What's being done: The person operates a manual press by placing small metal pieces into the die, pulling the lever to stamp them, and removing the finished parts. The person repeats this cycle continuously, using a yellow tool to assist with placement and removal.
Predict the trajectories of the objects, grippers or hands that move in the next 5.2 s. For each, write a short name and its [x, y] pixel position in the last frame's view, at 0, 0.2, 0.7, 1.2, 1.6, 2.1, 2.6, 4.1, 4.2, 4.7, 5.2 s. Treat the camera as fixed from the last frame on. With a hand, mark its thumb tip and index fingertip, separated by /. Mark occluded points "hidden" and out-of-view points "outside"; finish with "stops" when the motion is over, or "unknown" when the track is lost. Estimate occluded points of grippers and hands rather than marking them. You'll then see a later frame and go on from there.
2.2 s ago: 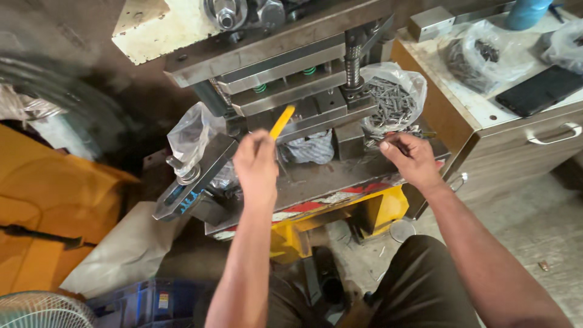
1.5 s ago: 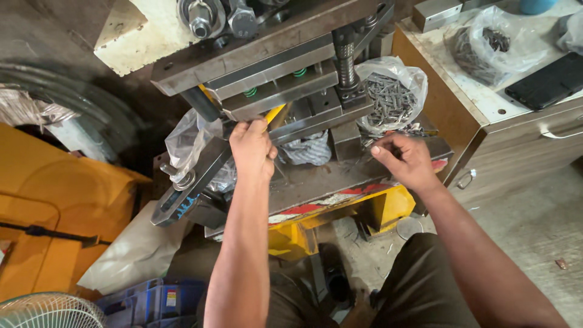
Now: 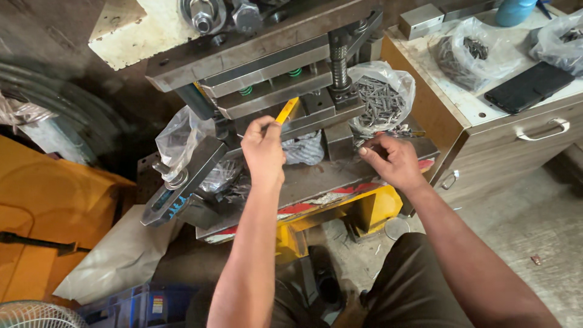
yellow flat tool: [287, 111] [290, 125] [332, 243] stops
small thin metal strip: [363, 146] [366, 145] [350, 130] [332, 113] [316, 99] hidden hidden hidden hidden hidden [330, 178]
left hand: [277, 122]/[277, 120] [277, 144]/[278, 142] [321, 247]/[321, 242] [318, 246]/[319, 238] [320, 246]/[322, 239] [323, 246]/[325, 240] [325, 243]/[326, 236] [321, 249]/[322, 245] stops
right hand: [362, 152]/[367, 149] [366, 151]/[369, 149] [318, 138]/[319, 113] [322, 121]/[308, 106] [321, 104]/[319, 98] [304, 136]/[313, 93] [299, 113]/[308, 80] [332, 200]/[336, 170] [322, 209]/[327, 177] [325, 204]/[328, 166] [335, 180]/[336, 173]

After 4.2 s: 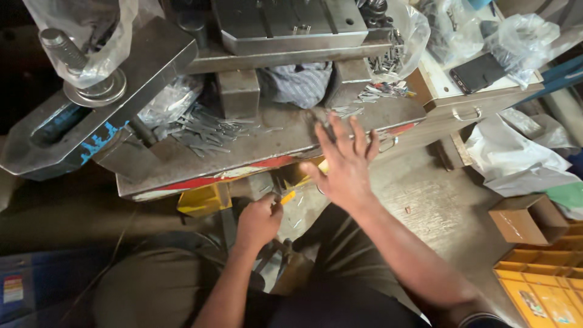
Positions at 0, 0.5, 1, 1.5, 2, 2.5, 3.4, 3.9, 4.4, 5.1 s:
small thin metal strip: hidden hidden [324, 129] [326, 23] hidden hidden hidden hidden hidden hidden
left hand: [280, 206]/[279, 200] [281, 205]/[280, 199] [282, 203]/[282, 198] [286, 202]/[284, 195] stops
right hand: [303, 164]/[318, 127] [308, 158]/[325, 113] [330, 132]/[332, 123] [323, 41]/[327, 10] [301, 18]/outside [299, 16]/outside [302, 36]/outside [304, 28]/outside [321, 21]/outside outside

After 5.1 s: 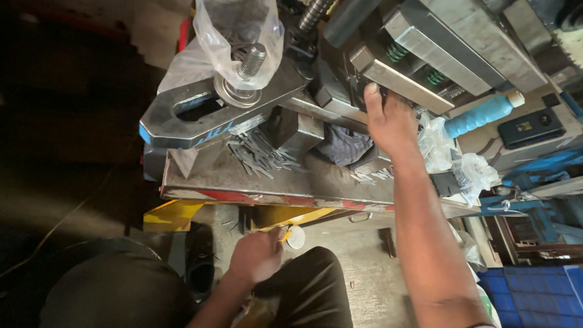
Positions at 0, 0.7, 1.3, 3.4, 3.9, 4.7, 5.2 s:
yellow flat tool: [286, 236] [283, 236] [280, 183] [367, 103] [321, 88] [290, 198] [276, 242]
left hand: [278, 245]/[276, 236] [275, 245]/[273, 239] [250, 208]/[252, 206] [364, 98]/[361, 89] [298, 93]/[299, 89] [270, 220]/[270, 217] [268, 240]/[268, 236]
right hand: [371, 89]/[386, 78] [339, 131]/[374, 82] [321, 124]/[349, 85] [341, 123]/[352, 79] [320, 119]/[348, 75] [318, 122]/[326, 78] [323, 102]/[331, 95]

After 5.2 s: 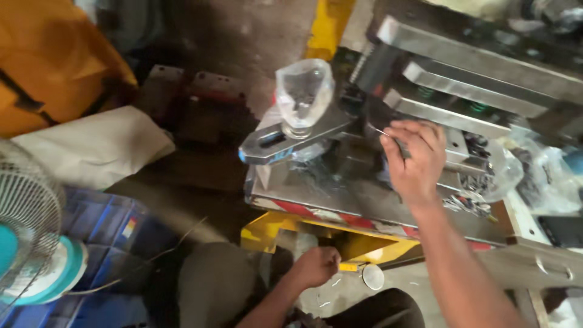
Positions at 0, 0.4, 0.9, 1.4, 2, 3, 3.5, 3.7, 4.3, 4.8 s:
small thin metal strip: [375, 129] [334, 94] hidden hidden hidden hidden hidden hidden hidden hidden
left hand: [340, 263]/[340, 260] [338, 263]/[337, 259] [339, 269]/[339, 265] [338, 269]/[337, 263] [338, 270]/[337, 265] [337, 272]/[336, 267] [333, 273]/[334, 267] [334, 276]/[333, 272] stops
right hand: [379, 135]/[386, 129] [339, 106]/[340, 93] [391, 156]/[418, 117] [391, 152]/[402, 127] [383, 139]/[393, 123] [380, 150]/[406, 107] [382, 187]/[392, 167] [352, 218]/[365, 198] [359, 226]/[378, 199] [376, 222]/[378, 216]

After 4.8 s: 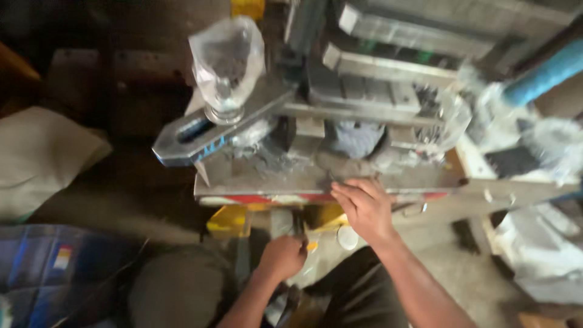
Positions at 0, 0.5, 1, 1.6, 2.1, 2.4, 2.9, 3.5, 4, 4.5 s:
small thin metal strip: [332, 180] [357, 95] hidden hidden hidden hidden hidden [355, 98] [359, 76] hidden
right hand: [335, 192]/[336, 185] [373, 107]/[370, 101] [342, 108]/[360, 70] [337, 90]/[356, 63] [338, 87]/[357, 60] [339, 91]/[359, 64] [343, 106]/[360, 80] [353, 107]/[356, 98] [367, 97]/[363, 85] [335, 90]/[352, 60]

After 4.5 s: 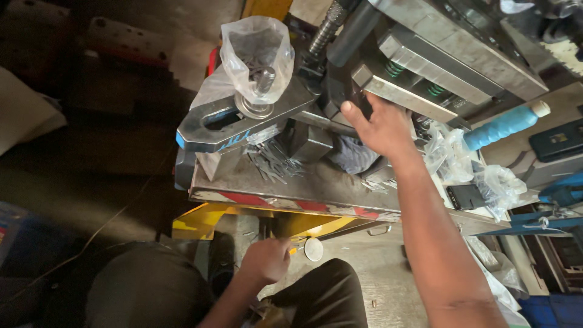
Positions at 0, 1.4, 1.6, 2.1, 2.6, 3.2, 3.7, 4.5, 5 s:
yellow flat tool: [292, 251] [297, 251] [292, 250] [297, 262] [305, 269] [262, 211] [275, 204] [359, 111] [357, 110]
left hand: [287, 253]/[285, 250] [289, 259]/[288, 254] [288, 251]/[287, 247] [290, 264]/[287, 260] [296, 271]/[292, 265] [240, 229]/[242, 227] [250, 220]/[251, 217] [342, 115]/[343, 115] [341, 115]/[343, 113]
right hand: [345, 108]/[362, 84] [332, 133]/[368, 86] [334, 133]/[364, 88] [327, 209]/[334, 196] [339, 217]/[339, 207] [337, 216]/[338, 207] [339, 224]/[340, 213] [345, 231]/[346, 217] [344, 231]/[345, 217]

